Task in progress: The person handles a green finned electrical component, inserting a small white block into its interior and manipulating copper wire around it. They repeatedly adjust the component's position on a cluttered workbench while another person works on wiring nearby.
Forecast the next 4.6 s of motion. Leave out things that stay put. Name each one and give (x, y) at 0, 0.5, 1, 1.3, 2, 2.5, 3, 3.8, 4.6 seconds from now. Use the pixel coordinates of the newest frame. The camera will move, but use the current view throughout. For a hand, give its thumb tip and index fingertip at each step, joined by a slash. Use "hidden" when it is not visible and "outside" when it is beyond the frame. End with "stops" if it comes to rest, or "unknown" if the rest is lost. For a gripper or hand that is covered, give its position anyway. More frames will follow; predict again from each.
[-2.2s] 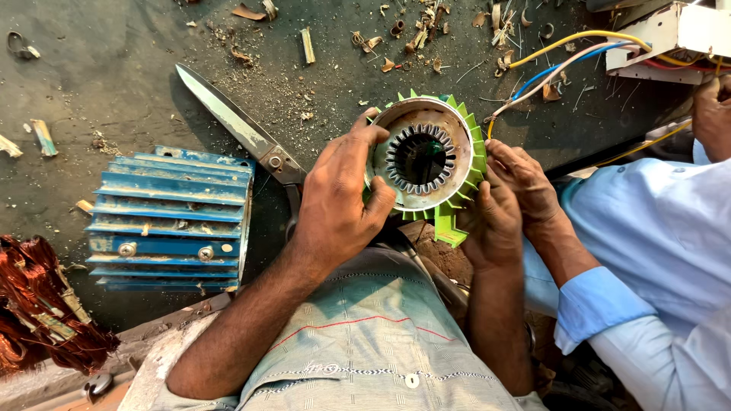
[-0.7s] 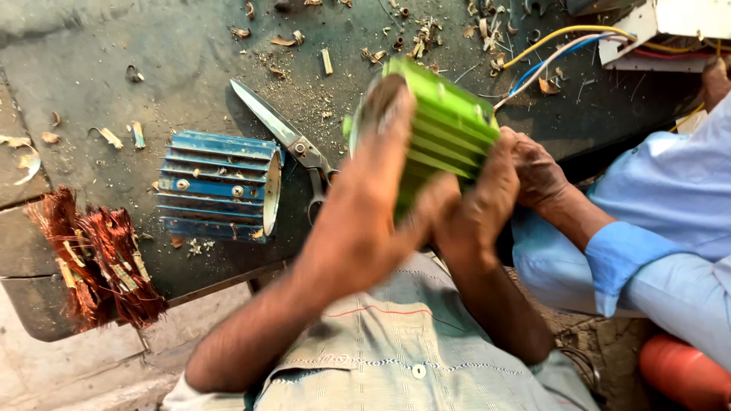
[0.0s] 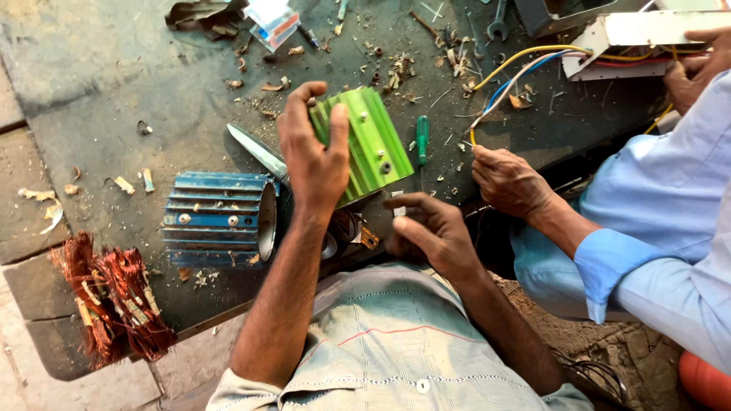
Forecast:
green finned motor housing: (360, 146) (348, 139) (388, 135) (356, 144) (356, 144) (356, 144) (356, 144) (356, 144) (378, 152)
blue finned motor housing: (219, 220) (219, 220) (219, 220) (219, 220) (219, 220) (93, 125) (102, 128) stops
left hand: (341, 106)/(322, 85) (332, 101)/(333, 80) (399, 120)/(386, 82) (297, 204)/(261, 164) (293, 231)/(204, 176) (127, 147)/(2, 95) (142, 223)/(103, 204) (382, 243)/(336, 150) (356, 213)/(364, 147)
right hand: (396, 221)/(388, 201) (406, 240)/(394, 189) (436, 247)/(431, 201) (420, 246)/(419, 256) (408, 240)/(406, 243) (405, 242)/(406, 243) (400, 252)/(401, 253) (367, 249)/(377, 236) (395, 241)/(403, 218)

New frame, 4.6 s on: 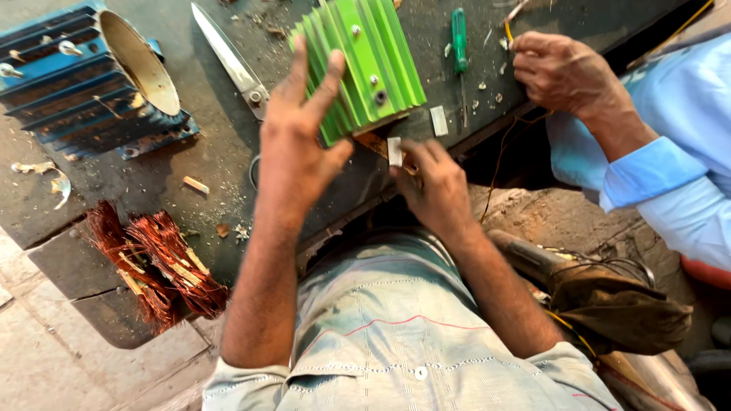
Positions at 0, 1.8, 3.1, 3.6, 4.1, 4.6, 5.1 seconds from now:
green finned motor housing: (360, 66) hidden hidden (358, 44) (338, 53) (329, 55) (353, 56)
small white insulation piece: (394, 151) (422, 179) (424, 175) (428, 163) (428, 167) stops
right hand: (393, 170)/(400, 144) (437, 179)/(428, 171) (435, 179)/(427, 172) (440, 168)/(434, 161) (440, 174)/(436, 163) (435, 182)/(438, 170) (440, 171)/(439, 161)

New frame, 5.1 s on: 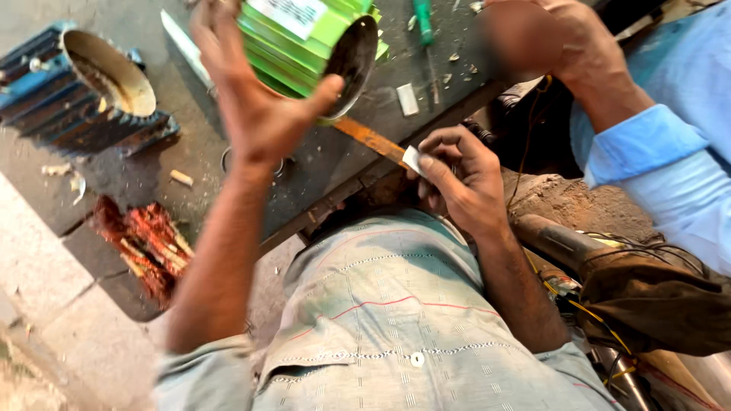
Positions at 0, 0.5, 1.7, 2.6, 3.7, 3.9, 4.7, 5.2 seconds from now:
green finned motor housing: (311, 48) (310, 85) (309, 94) (348, 87) (361, 91) (368, 89) (365, 93) (359, 92)
small white insulation piece: (413, 160) (407, 157) (335, 110) hidden hidden hidden hidden hidden
left hand: (341, 71)/outside (342, 125)/(246, 64) (290, 121)/(278, 82) (355, 103)/(322, 58) (369, 114)/(333, 65) (372, 106)/(335, 61) (369, 121)/(333, 70) (364, 111)/(332, 61)
right hand: (425, 160)/(424, 149) (403, 171)/(418, 145) (334, 114)/(337, 101) (334, 114)/(340, 102) (342, 108)/(347, 101) (341, 117)/(357, 110) (347, 105)/(348, 96) (342, 98)/(347, 96)

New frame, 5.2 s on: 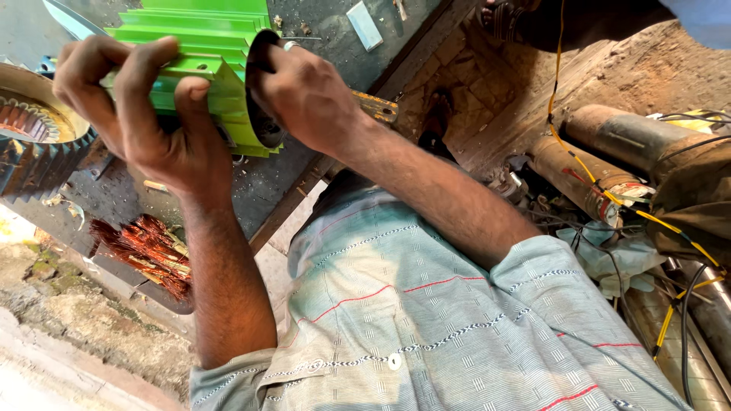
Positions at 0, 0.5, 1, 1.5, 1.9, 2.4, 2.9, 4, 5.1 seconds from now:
green finned motor housing: (203, 75) (195, 95) (205, 97) (229, 97) (244, 102) (250, 99) (243, 103) (250, 109) (190, 66)
left hand: (206, 96)/(169, 49) (173, 123)/(134, 96) (203, 126)/(122, 90) (210, 162)/(152, 107) (175, 141)/(149, 105) (190, 145)/(162, 108) (188, 118)/(182, 118) (187, 137)/(180, 126) (188, 131)/(157, 103)
right hand: (250, 81)/(256, 76) (232, 144)/(249, 137) (274, 133)/(274, 108) (333, 118)/(309, 91) (334, 121)/(308, 89) (337, 110)/(309, 89) (316, 124)/(295, 90) (340, 130)/(319, 99) (275, 101)/(272, 82)

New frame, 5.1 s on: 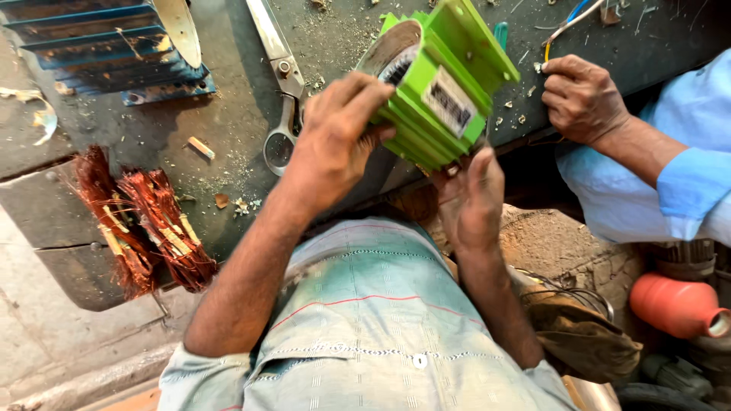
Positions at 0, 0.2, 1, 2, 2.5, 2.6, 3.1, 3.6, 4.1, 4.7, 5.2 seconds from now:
green finned motor housing: (434, 86) (440, 99) (423, 89) (416, 102) (409, 113) (406, 112) (404, 113) (407, 111) (399, 111) (400, 118) (402, 112)
small black rubber grommet: hidden hidden (440, 124) (440, 124) (440, 124) (438, 128) (460, 130) (457, 122) (432, 124) stops
left hand: (390, 130)/(394, 96) (403, 103)/(393, 73) (401, 32)/(403, 25) (429, 20)/(400, 36) (424, 20)/(396, 40) (425, 21)/(398, 41) (419, 17)/(396, 43) (426, 20)/(400, 38) (420, 12)/(398, 39) (418, 18)/(399, 51) (421, 22)/(397, 39)
right hand: (489, 159)/(457, 131) (559, 157)/(475, 121) (499, 145)/(441, 134) (498, 155)/(466, 133) (443, 145)/(457, 118) (436, 140)/(445, 118) (466, 137)/(459, 114) (457, 134)/(462, 112) (437, 141)/(432, 113) (465, 161)/(481, 140) (452, 160)/(448, 135)

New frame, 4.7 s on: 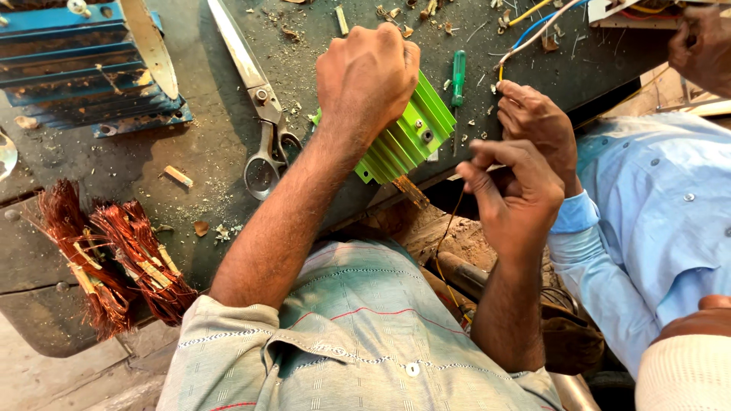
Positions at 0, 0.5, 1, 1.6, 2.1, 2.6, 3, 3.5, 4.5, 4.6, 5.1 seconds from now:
left hand: (407, 33)/(389, 63) (411, 38)/(387, 53) (412, 41)/(391, 64) (418, 51)/(398, 77) (422, 52)/(400, 78) stops
right hand: (464, 162)/(477, 142) (453, 162)/(450, 140) (461, 171)/(434, 136) (441, 149)/(446, 132) (435, 152)/(448, 139) (441, 154)/(446, 134) (435, 149)/(450, 141) (438, 148)/(452, 140) (440, 149)/(449, 140) (442, 148)/(449, 137) (447, 147)/(478, 148)

